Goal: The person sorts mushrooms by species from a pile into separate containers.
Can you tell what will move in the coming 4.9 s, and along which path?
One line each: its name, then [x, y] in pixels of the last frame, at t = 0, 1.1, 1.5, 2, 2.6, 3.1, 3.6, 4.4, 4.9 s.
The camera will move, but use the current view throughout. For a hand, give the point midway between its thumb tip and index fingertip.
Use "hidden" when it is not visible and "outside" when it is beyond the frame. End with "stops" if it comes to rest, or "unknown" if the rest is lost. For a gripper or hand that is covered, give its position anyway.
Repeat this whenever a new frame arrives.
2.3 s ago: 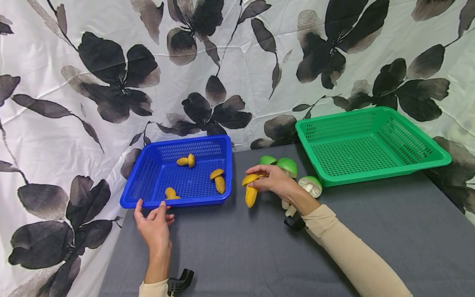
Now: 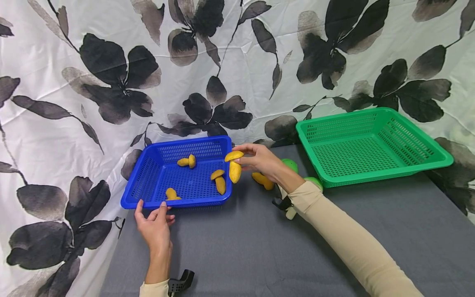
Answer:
yellow toy mushroom: [235, 166] [224, 163] [221, 161] [216, 158] [216, 166] stops
right hand: [239, 155] [228, 153] [225, 150] [221, 149] [229, 146] [237, 152] [247, 161] [259, 174] [262, 180]

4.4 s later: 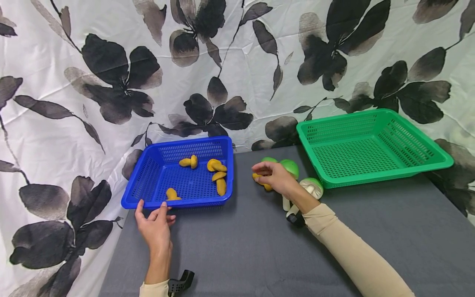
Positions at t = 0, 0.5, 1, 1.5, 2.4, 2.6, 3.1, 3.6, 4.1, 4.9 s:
yellow toy mushroom: [263, 181] [261, 179] [256, 186] [259, 195] [257, 200] [256, 200] [256, 199] [258, 193] [256, 187] [252, 175]
right hand: [260, 175] [263, 181] [263, 183] [264, 187] [264, 192] [263, 193] [261, 194] [260, 185] [259, 180] [255, 167]

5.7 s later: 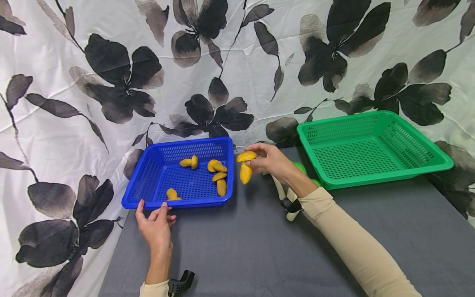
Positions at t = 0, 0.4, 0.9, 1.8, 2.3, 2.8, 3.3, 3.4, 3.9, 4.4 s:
yellow toy mushroom: [246, 167] [243, 165] [240, 162] [229, 160] [227, 159] [220, 166] [194, 195] stops
right hand: [250, 157] [246, 155] [240, 154] [231, 154] [229, 153] [225, 154] [231, 153] [232, 153] [235, 155] [240, 159]

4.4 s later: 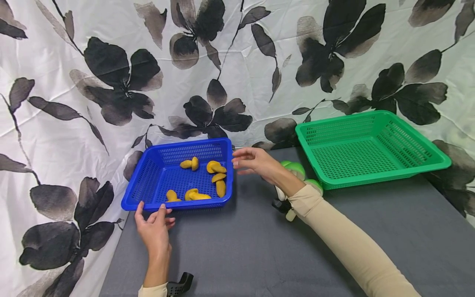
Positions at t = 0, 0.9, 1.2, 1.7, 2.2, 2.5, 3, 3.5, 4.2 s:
left hand: [157, 203] [176, 186] [183, 178] [197, 173] [209, 169] [216, 169] [229, 167] [244, 169] [269, 176]
right hand: [239, 159] [272, 158] [292, 157] [337, 156] [383, 161] [408, 160] [434, 166] [431, 165] [428, 166]

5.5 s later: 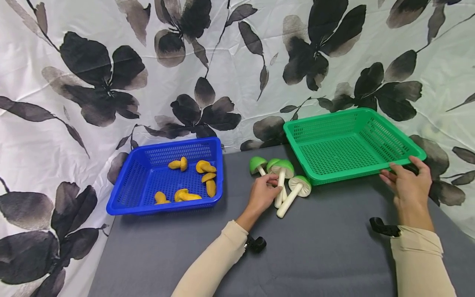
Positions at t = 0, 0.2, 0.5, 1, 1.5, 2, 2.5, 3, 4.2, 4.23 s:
large green-capped white-stemmed mushroom: [281, 181] [281, 180] [280, 180] [280, 169] [283, 158] [291, 149] [298, 141] [304, 134] [342, 154] [342, 154]
left hand: [286, 182] [287, 182] [286, 182] [285, 171] [287, 159] [293, 149] [300, 141] [305, 134] [302, 135] [301, 135]

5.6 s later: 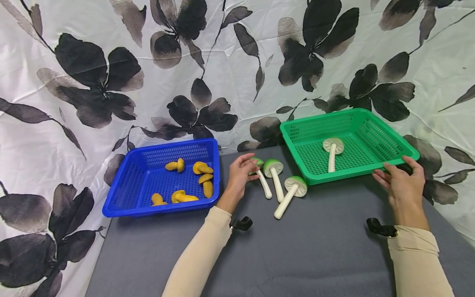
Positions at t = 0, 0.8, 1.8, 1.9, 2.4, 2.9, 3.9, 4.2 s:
left hand: [261, 158] [255, 166] [264, 177] [265, 177] [269, 175] [268, 175] [266, 173] [266, 170]

